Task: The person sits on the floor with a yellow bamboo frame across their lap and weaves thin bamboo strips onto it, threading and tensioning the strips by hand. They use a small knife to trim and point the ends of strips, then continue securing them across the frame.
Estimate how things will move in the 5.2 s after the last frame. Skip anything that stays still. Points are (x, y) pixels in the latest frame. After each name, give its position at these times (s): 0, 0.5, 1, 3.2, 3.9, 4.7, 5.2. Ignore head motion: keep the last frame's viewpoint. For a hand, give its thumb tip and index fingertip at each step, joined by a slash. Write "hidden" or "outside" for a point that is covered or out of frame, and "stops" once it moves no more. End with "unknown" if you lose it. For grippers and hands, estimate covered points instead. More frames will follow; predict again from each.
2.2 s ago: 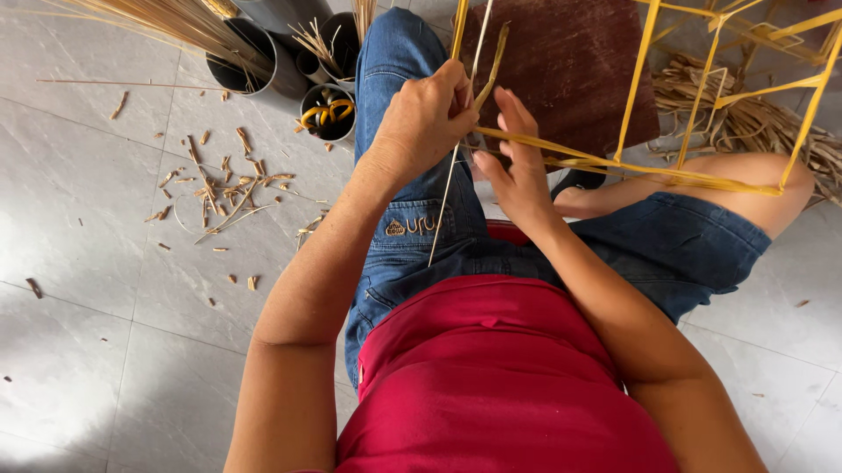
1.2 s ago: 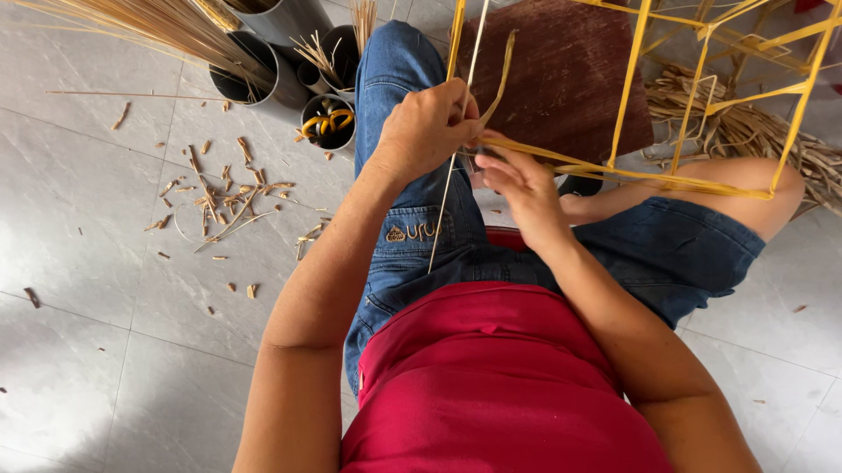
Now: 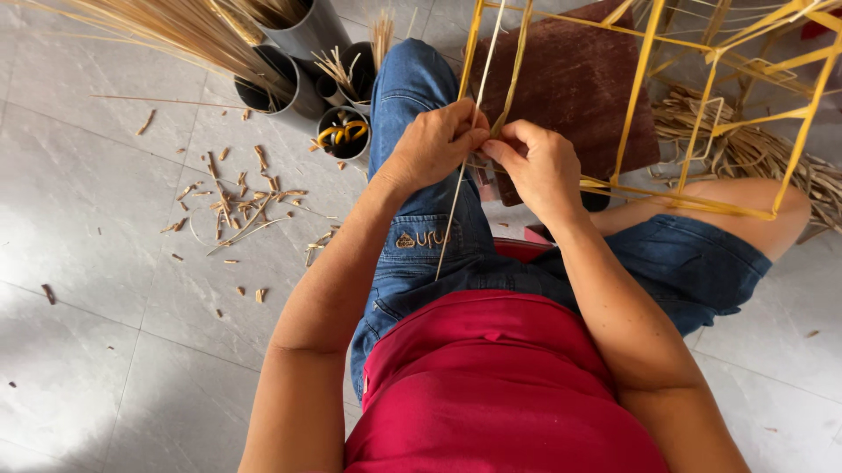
yellow wire-like basket frame: (638, 85) (640, 63) (640, 64) (636, 118) (627, 133) (628, 119) (635, 114)
flat brown binding strip: (516, 72) (524, 70) (531, 58) (532, 85) (492, 110) (503, 151) (509, 175)
thin pale bamboo strip: (480, 92) (487, 71) (487, 71) (493, 100) (471, 122) (480, 106) (486, 105)
thin pale bamboo strip: hidden hidden hidden (546, 93) (493, 127) (512, 115) (500, 107)
left hand: (484, 134)/(479, 132) outside outside (490, 137)/(481, 147) (481, 133)/(476, 128) (478, 136)/(487, 142) (493, 129)/(488, 144)
right hand: (489, 144)/(499, 142) (494, 134)/(500, 150) (494, 130)/(506, 136) (600, 30)/(584, 41) (518, 73)/(507, 83) (481, 154)/(487, 115) (525, 183)/(514, 194)

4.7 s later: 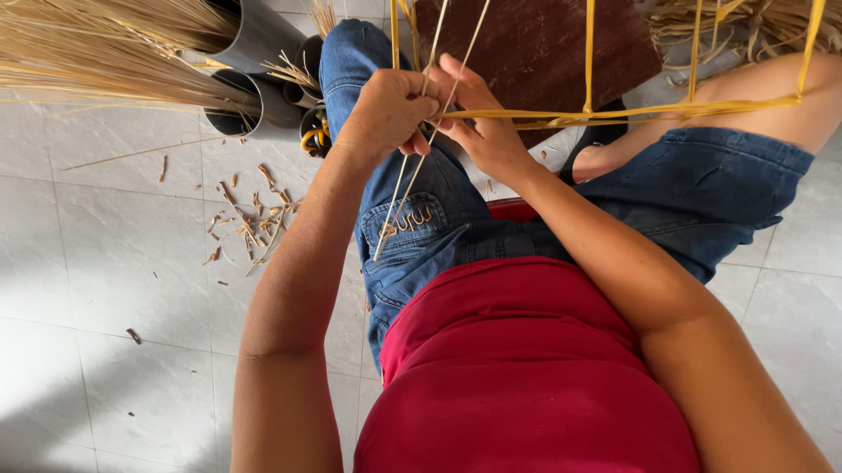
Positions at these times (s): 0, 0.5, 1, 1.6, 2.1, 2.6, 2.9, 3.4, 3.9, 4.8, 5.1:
yellow wire-like basket frame: (589, 39) (591, 33) outside outside outside outside outside outside outside outside outside
flat brown binding strip: (462, 114) (476, 137) (468, 70) (479, 139) (474, 75) (482, 158) (474, 117) (467, 49) (472, 47) (470, 49) (465, 50)
thin pale bamboo strip: (429, 72) (430, 69) (419, 56) (422, 62) (407, 58) (415, 67) (412, 67) (400, 72) (394, 61) stops
thin pale bamboo strip: (460, 72) (440, 69) (436, 37) (442, 48) (444, 46) (438, 46) (448, 57) (435, 57) (403, 54) stops
left hand: (432, 105)/(444, 109) (441, 95)/(442, 111) (449, 104)/(441, 113) (444, 105)/(452, 103) (459, 103)/(450, 109) (417, 89)/(403, 71) (453, 120)/(460, 80) (464, 99)/(465, 111) (329, 35)/(322, 14) outside (655, 153)/(705, 125)
right hand: (442, 123)/(437, 80) (495, 142)/(488, 155) (496, 111)/(472, 112) (489, 138)/(483, 151) (502, 127)/(490, 112) (476, 150)/(475, 162) (504, 109)/(492, 126) (481, 99)/(482, 87) (472, 102)/(479, 111) (473, 103)/(483, 99) (473, 111)/(484, 46)

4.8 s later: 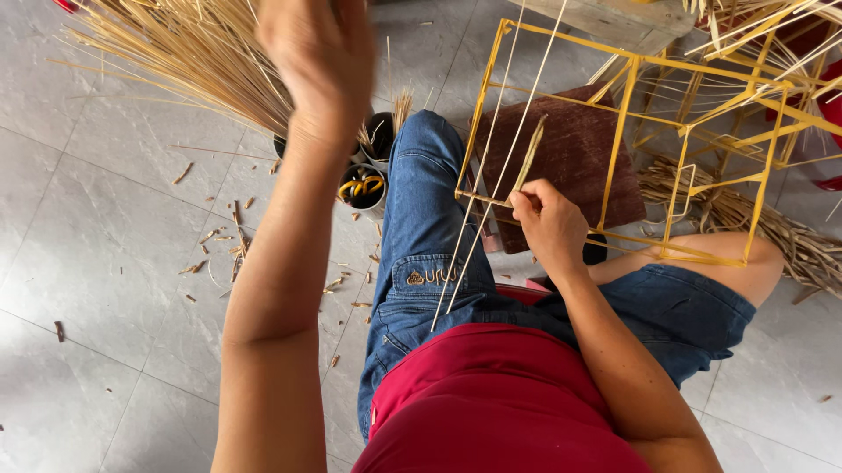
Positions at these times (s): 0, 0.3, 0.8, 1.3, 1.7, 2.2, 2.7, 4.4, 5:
yellow wire-like basket frame: (620, 129) (622, 120) (623, 136) (617, 152) stops
flat brown binding strip: (529, 158) (529, 157) (523, 192) (516, 231) (516, 231) (516, 231) (504, 222) (503, 151) (509, 149)
thin pale bamboo strip: (518, 131) (518, 131) (518, 131) (518, 131) (518, 131) (518, 131) (515, 152) (512, 147) (513, 155)
thin pale bamboo strip: hidden (568, 203) (588, 263) (495, 337) (496, 314) (624, 246) (530, 196) (554, 152) (531, 150)
left hand: outside (680, 252)/(721, 237) (534, 206)/(545, 191) (468, 310)/(464, 283) (453, 326)/(454, 319) (543, 195)/(545, 171) (499, 185)/(497, 180) (502, 193)/(501, 194) (503, 191)/(500, 189)
right hand: (516, 196)/(523, 196) (517, 201)/(538, 159) (535, 208)/(534, 195) (545, 264)/(535, 254) (526, 287)/(515, 273) (609, 245)/(589, 247) (506, 230)/(505, 229) (611, 91)/(587, 98) (541, 112)/(528, 109)

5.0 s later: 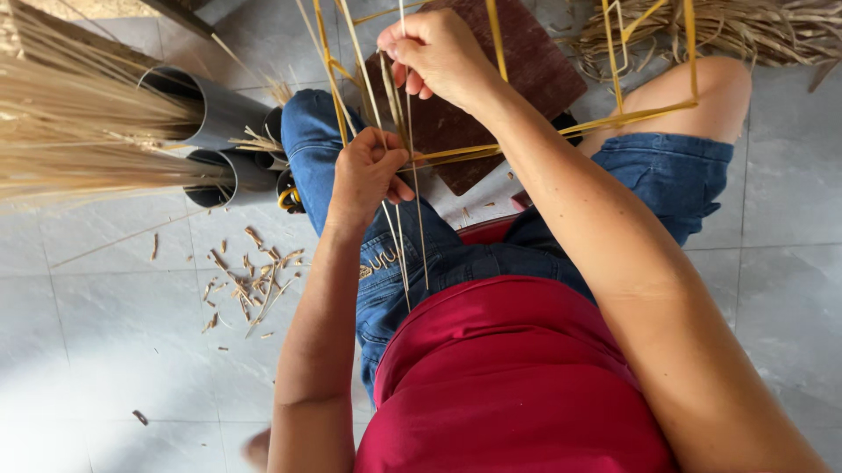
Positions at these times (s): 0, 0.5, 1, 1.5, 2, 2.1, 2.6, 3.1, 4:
yellow wire-like basket frame: (500, 55) (502, 70) (499, 65) (496, 34) (486, 11) (484, 13) (471, 3) outside outside
flat brown binding strip: (392, 99) (399, 104) (401, 115) (405, 114) hidden hidden hidden hidden hidden
thin pale bamboo strip: (349, 118) (353, 130) (351, 124) (355, 129) (343, 111) (339, 102) (308, 47) (300, 34) (356, 65)
thin pale bamboo strip: (376, 116) (379, 125) (377, 122) (379, 115) (374, 88) (372, 46) (372, 51) (371, 47) (411, 78)
thin pale bamboo strip: (408, 92) (412, 115) (408, 108) (411, 105) (408, 66) (399, 26) (416, 17) (407, 11) (439, 41)
thin tan bamboo strip: hidden hidden hidden hidden hidden hidden hidden (124, 53) (107, 89)
left hand: (402, 150)/(399, 147) (402, 150)/(396, 141) (403, 150)/(394, 143) (405, 151)/(413, 131) (409, 148)/(425, 143) (410, 146)/(425, 147) (416, 148)/(422, 156) (415, 145)/(423, 160) (451, 159)/(447, 148)
right hand: (395, 45)/(383, 48) (400, 46)/(392, 51) (397, 65)/(386, 69) (450, 85)/(438, 86) (377, 93)/(364, 88) (320, 104)/(306, 102) (117, 53)/(89, 17) (96, 23)/(101, 34) (94, 135)/(62, 119)

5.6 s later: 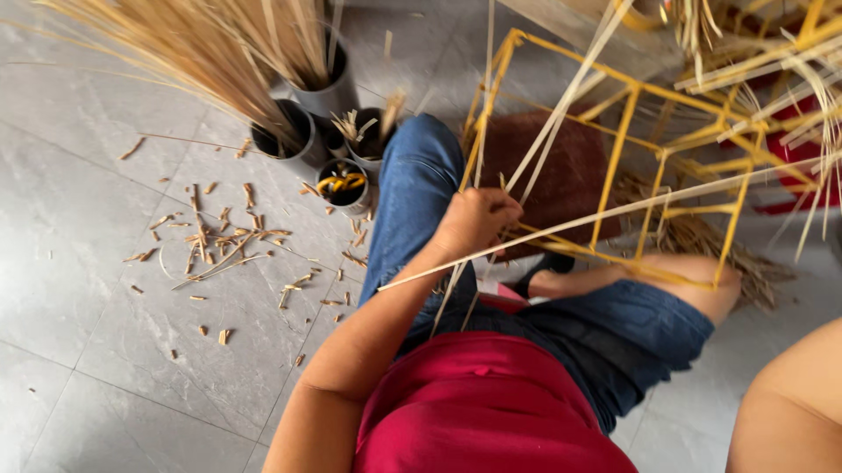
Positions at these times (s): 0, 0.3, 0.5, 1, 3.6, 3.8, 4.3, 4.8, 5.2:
yellow wire-like basket frame: (618, 151) (621, 158) (620, 158) (613, 178) (605, 206) (605, 204) (602, 208) (602, 208) (604, 198)
flat brown binding strip: hidden hidden hidden hidden (506, 183) (507, 177) (506, 181) (505, 183) (502, 203)
thin pale bamboo strip: (480, 151) (479, 158) (479, 159) (477, 169) (471, 174) stops
thin pale bamboo strip: (529, 155) (519, 163) (515, 165) (510, 172) (494, 187) (498, 183) stops
thin pale bamboo strip: (542, 158) (538, 166) (533, 168) (530, 175) (507, 196) (509, 193) (508, 198) (507, 196) (512, 183)
thin tan bamboo strip: hidden hidden (606, 188) (547, 208) (518, 197) (521, 195) (518, 200) (519, 199) (519, 188)
left hand: (518, 208)/(518, 207) (517, 210)/(516, 212) (517, 208)/(516, 210) (517, 207)/(515, 213) (506, 196)/(505, 200) stops

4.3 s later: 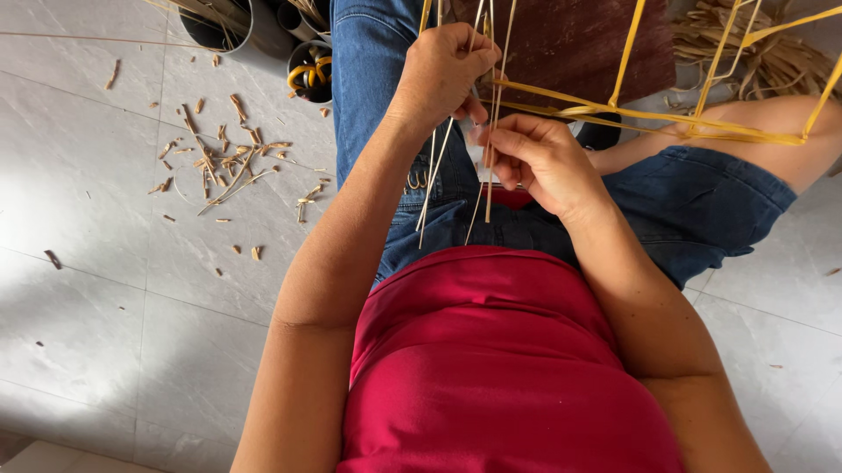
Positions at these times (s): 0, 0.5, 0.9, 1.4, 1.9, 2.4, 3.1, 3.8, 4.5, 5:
yellow wire-like basket frame: (630, 42) (630, 42) (634, 25) (637, 18) (641, 13) (640, 0) outside outside outside outside
flat brown binding strip: (487, 26) (486, 31) (486, 62) (487, 97) (504, 104) (516, 72) (532, 41) (520, 100) (526, 88) (527, 100)
thin pale bamboo strip: (439, 20) (438, 20) (437, 23) (438, 18) (441, 23) (440, 17) (440, 14) (447, 18) outside outside
thin pale bamboo strip: (474, 33) (472, 34) (472, 26) (475, 22) (477, 21) (476, 16) (460, 15) (494, 10) outside outside
thin pale bamboo strip: (493, 53) (491, 51) (496, 28) (498, 24) (499, 23) (487, 16) (476, 16) (503, 10) outside outside
thin tan bamboo strip: (504, 53) (506, 51) (507, 33) (508, 25) (499, 35) (504, 17) (496, 12) (511, 10) outside outside
left hand: (492, 47)/(491, 57) (490, 50)/(491, 58) (493, 54)/(494, 66) (498, 55)/(492, 73) (494, 84)/(489, 74) (499, 65)/(491, 82) (511, 71)/(498, 68) (492, 72)/(487, 54) (508, 76)/(501, 48) (517, 84)/(520, 93)
right hand: (496, 138)/(483, 145) (480, 167)/(470, 179) (494, 96)/(502, 49) (503, 84)/(498, 87) (519, 105)/(507, 123) (520, 107)/(519, 84) (552, 89)/(525, 93) (530, 107)/(521, 128) (562, 61)/(544, 75) (560, 35)/(536, 59)

